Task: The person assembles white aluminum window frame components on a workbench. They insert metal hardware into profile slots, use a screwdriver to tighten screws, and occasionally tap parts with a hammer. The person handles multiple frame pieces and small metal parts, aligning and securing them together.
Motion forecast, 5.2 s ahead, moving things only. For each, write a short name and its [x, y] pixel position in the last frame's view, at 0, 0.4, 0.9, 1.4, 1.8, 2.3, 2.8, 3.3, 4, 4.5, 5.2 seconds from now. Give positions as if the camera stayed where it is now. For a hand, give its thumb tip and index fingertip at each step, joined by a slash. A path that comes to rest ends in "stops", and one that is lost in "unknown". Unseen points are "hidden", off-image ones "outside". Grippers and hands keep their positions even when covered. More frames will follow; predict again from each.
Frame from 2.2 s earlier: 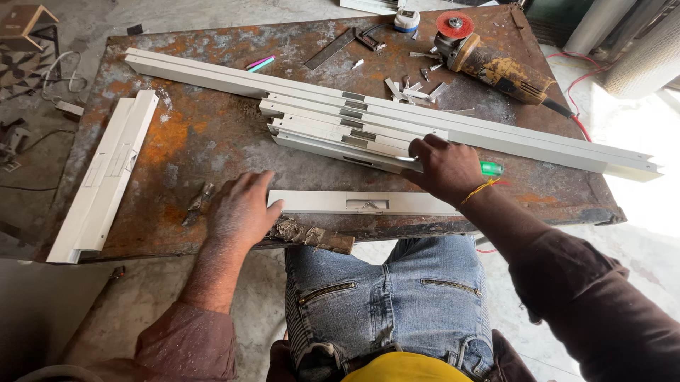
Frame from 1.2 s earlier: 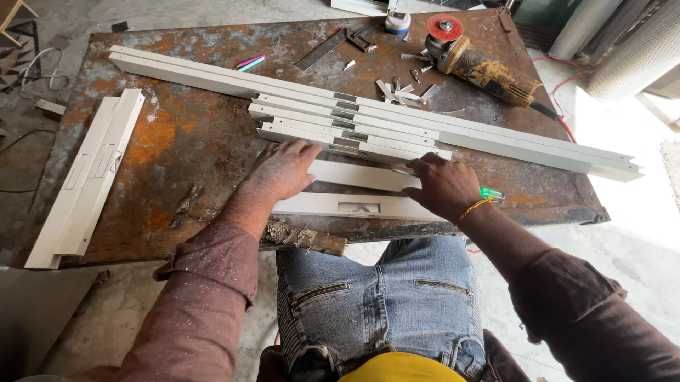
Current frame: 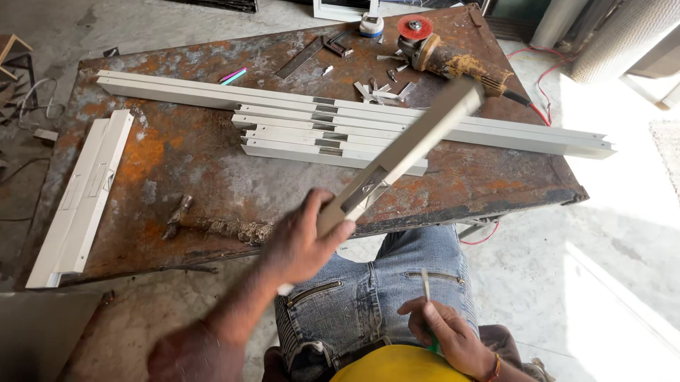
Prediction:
short white slotted aluminum profile: [374, 183] [350, 223] [375, 238] [386, 239] [372, 241] [364, 248] [361, 247] [353, 245] [354, 250] [374, 249] [397, 239]
green-handled screwdriver: [429, 308] [415, 265] [429, 265] [409, 236] [394, 226] [385, 235] [381, 232] [374, 230] [375, 240] [397, 232] [425, 230]
small metal strip: hidden hidden hidden hidden hidden hidden hidden hidden hidden [333, 260] [381, 254]
left hand: [348, 226]/[333, 210] [368, 269]/[356, 245] [384, 283]/[367, 256] [385, 271]/[376, 254] [373, 252]/[366, 255] [364, 262]/[365, 272] [362, 272]/[351, 259] [356, 279]/[347, 266] [360, 283]/[352, 277] [343, 274]/[337, 262] [387, 265]/[382, 274]
right hand: [428, 303]/[403, 311] [420, 275]/[409, 263] [419, 261]/[406, 250] [393, 214]/[373, 222] [368, 214]/[364, 229] [355, 230]/[359, 237] [350, 230]/[361, 230] [342, 236]/[355, 233] [344, 249]/[354, 236] [369, 225]/[370, 231] [396, 219]/[392, 230]

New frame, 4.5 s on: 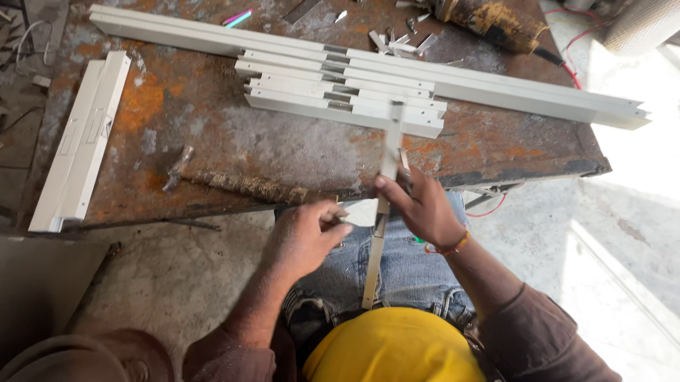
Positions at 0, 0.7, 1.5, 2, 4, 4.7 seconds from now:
short white slotted aluminum profile: [384, 206] [408, 197] [392, 209] [385, 212] [362, 206] [379, 202]
green-handled screwdriver: [409, 189] [440, 189] [418, 201] [411, 203] [371, 194] [405, 189]
small metal strip: [340, 215] [389, 212] [377, 223] [370, 239] hidden [359, 242]
left hand: [349, 230]/[344, 218] [396, 223]/[389, 232] [364, 246]/[381, 239] [374, 250]/[375, 246] unknown
right hand: [381, 180]/[380, 187] [410, 175]/[404, 187] [387, 198]/[380, 205] [377, 202]/[374, 202] [352, 215]/[362, 190] [367, 186]/[372, 190]

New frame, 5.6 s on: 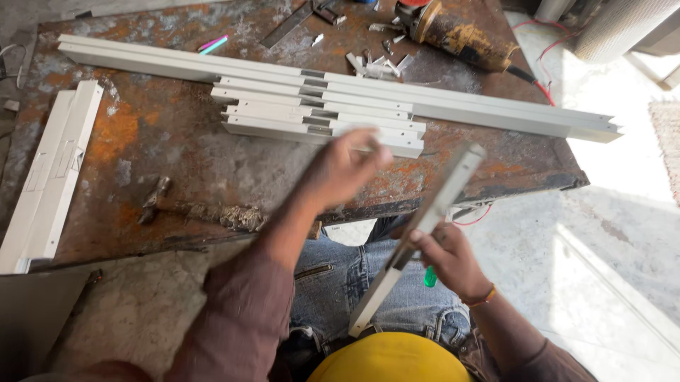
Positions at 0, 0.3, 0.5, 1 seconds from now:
short white slotted aluminum profile: [414, 240] [300, 211] [281, 197] [316, 162]
green-handled screwdriver: [431, 265] [350, 272] [369, 238] [394, 153]
left hand: [379, 155]/[366, 126] [286, 187]/[285, 168] [238, 170]/[242, 168] [216, 173]/[208, 163]
right hand: [409, 236]/[401, 230] [337, 298]/[345, 243] [353, 248]/[358, 226] [376, 176]/[394, 152]

